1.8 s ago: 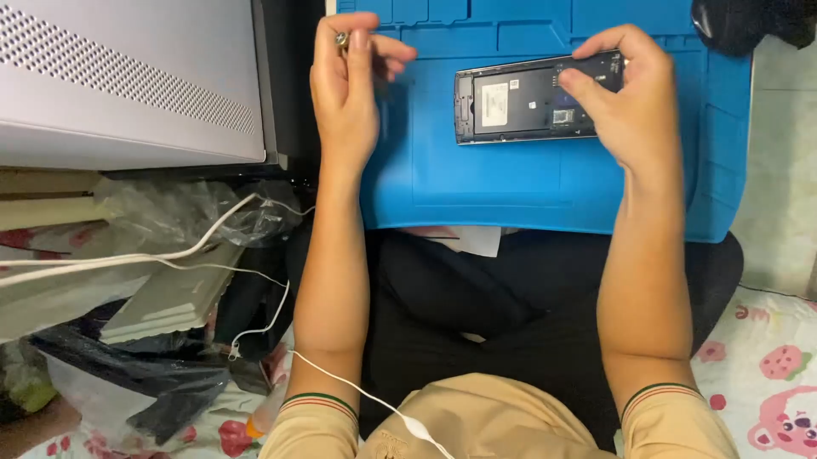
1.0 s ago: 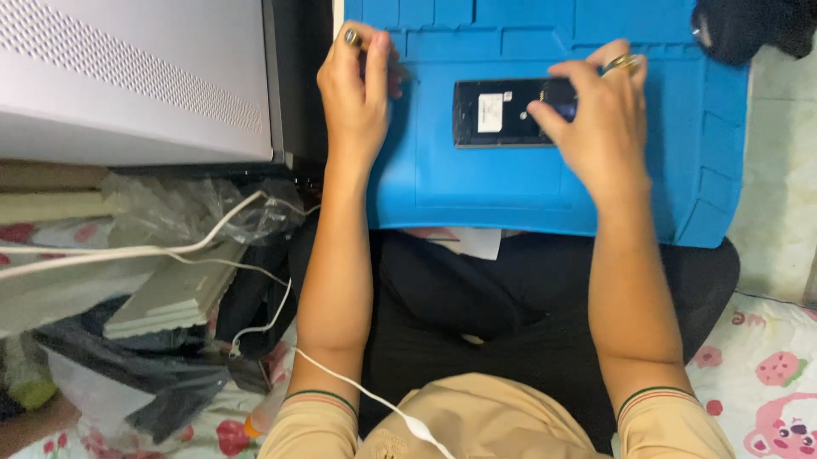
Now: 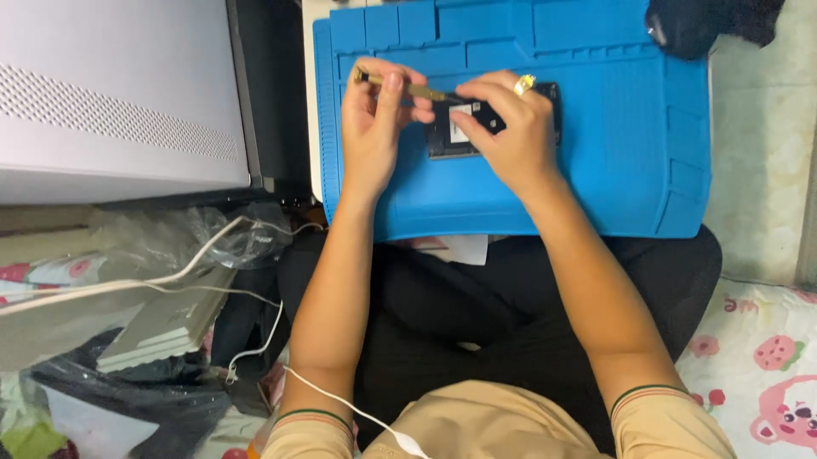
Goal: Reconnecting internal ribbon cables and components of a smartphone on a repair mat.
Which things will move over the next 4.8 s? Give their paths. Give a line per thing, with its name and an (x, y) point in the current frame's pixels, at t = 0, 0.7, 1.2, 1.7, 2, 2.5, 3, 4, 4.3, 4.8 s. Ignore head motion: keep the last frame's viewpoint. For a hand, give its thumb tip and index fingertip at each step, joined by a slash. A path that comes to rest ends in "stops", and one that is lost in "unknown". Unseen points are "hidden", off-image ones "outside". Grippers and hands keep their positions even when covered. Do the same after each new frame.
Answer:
left hand: (397, 78)/(403, 79) (397, 75)/(407, 77) (398, 75)/(405, 78) (397, 76)/(407, 81) (400, 75)/(409, 80) (402, 76)/(411, 81) (413, 81)/(420, 87) (434, 94)/(429, 87) (434, 94)/(431, 86) (403, 81)/(399, 74)
right hand: (452, 107)/(461, 92) (458, 99)/(461, 104) (460, 100)/(461, 106) (461, 100)/(464, 105) (462, 100)/(465, 105) (463, 99)/(465, 107) (463, 100)/(466, 107) (463, 100)/(467, 106) (451, 114)/(456, 89) (441, 131)/(456, 81)

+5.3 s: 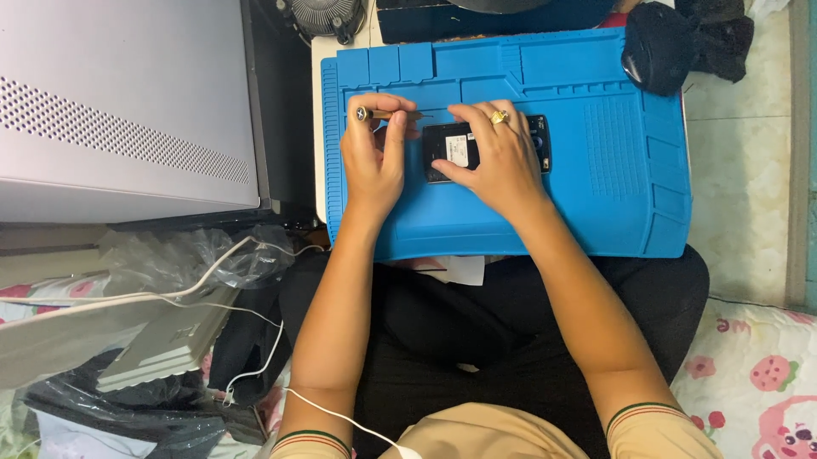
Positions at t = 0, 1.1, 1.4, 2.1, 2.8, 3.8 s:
gold precision screwdriver: (389, 115) (398, 108) (411, 100) (417, 101) (421, 109) (398, 99)
left hand: (398, 109)/(396, 108) (407, 114)/(388, 92) (416, 109)/(420, 74) (422, 103)/(424, 76) (411, 109)/(429, 78) (399, 105)/(386, 65)
right hand: (435, 162)/(451, 113) (426, 184)/(438, 132) (428, 181)/(437, 133) (429, 180)/(434, 133) stops

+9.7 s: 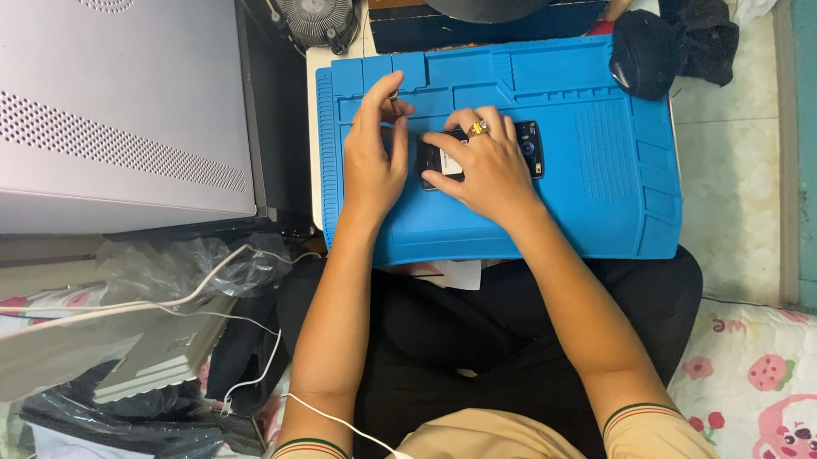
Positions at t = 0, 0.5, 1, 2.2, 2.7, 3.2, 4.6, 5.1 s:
gold precision screwdriver: (397, 108) (397, 107) (397, 107) (315, 417) hidden hidden (357, 151) (369, 123)
left hand: (399, 119)/(399, 79) (400, 120)/(399, 79) (399, 120)/(398, 79) (355, 302)/(384, 316) (405, 377)/(436, 392) outside (390, 135)/(401, 140) (360, 108)/(393, 116)

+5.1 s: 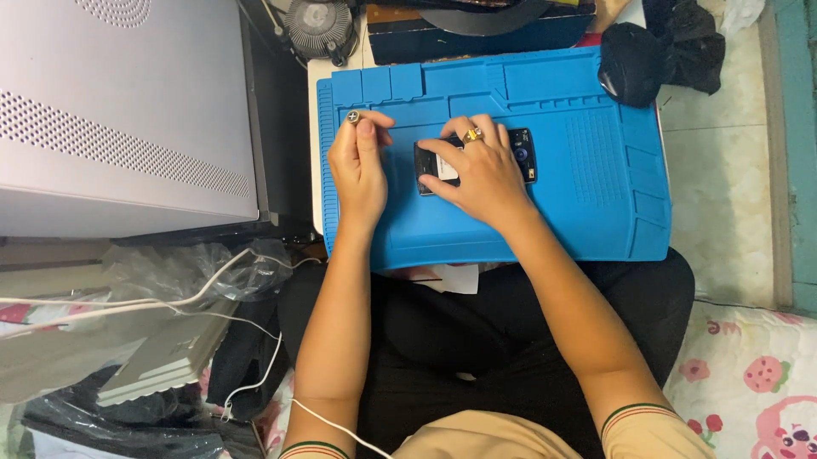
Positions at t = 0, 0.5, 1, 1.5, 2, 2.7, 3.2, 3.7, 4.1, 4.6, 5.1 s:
left hand: (360, 119)/(392, 126) (353, 121)/(386, 125) (360, 121)/(387, 120) (364, 121)/(389, 121) (366, 122)/(391, 122) (369, 121)/(393, 122) (373, 122)/(395, 125) stops

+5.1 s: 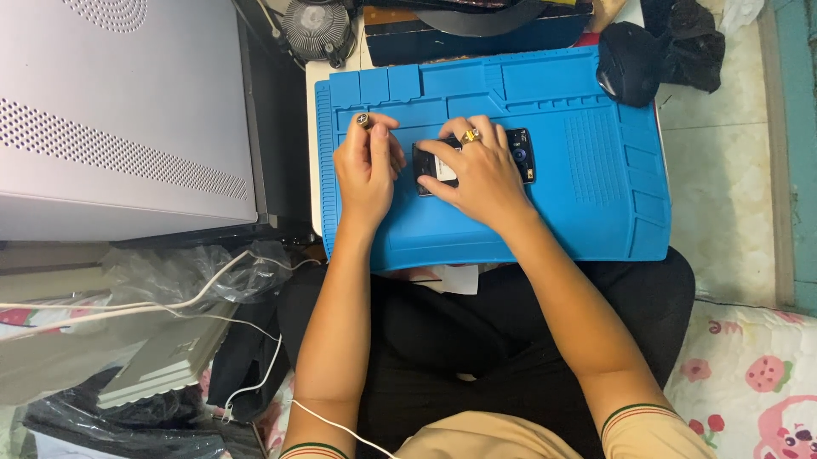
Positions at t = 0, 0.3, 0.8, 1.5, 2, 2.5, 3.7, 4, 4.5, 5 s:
black smartphone with open back: (475, 162) (475, 161) (475, 162) (476, 162) (479, 162) (480, 161) (475, 160) (471, 162) (456, 166) (464, 160)
gold precision screwdriver: (379, 143) (379, 143) (380, 143) (395, 118) (502, 120) (507, 116) (533, 110) (516, 104) (378, 103) hidden
left hand: (376, 124)/(396, 127) (376, 124)/(397, 128) (378, 124)/(398, 128) (408, 124)/(392, 95) (501, 107)/(496, 90) (502, 108)/(495, 92) (517, 113)/(552, 81) (510, 116)/(524, 84) (379, 103)/(375, 101) (330, 110)/(330, 105)
right hand: (423, 179)/(425, 150) (422, 177)/(425, 150) (421, 179)/(425, 150) (507, 192)/(515, 116) (516, 187)/(530, 113) (509, 188)/(530, 113) (503, 192)/(531, 103) (501, 192)/(528, 107) (497, 195)/(512, 114) (496, 203)/(495, 133)

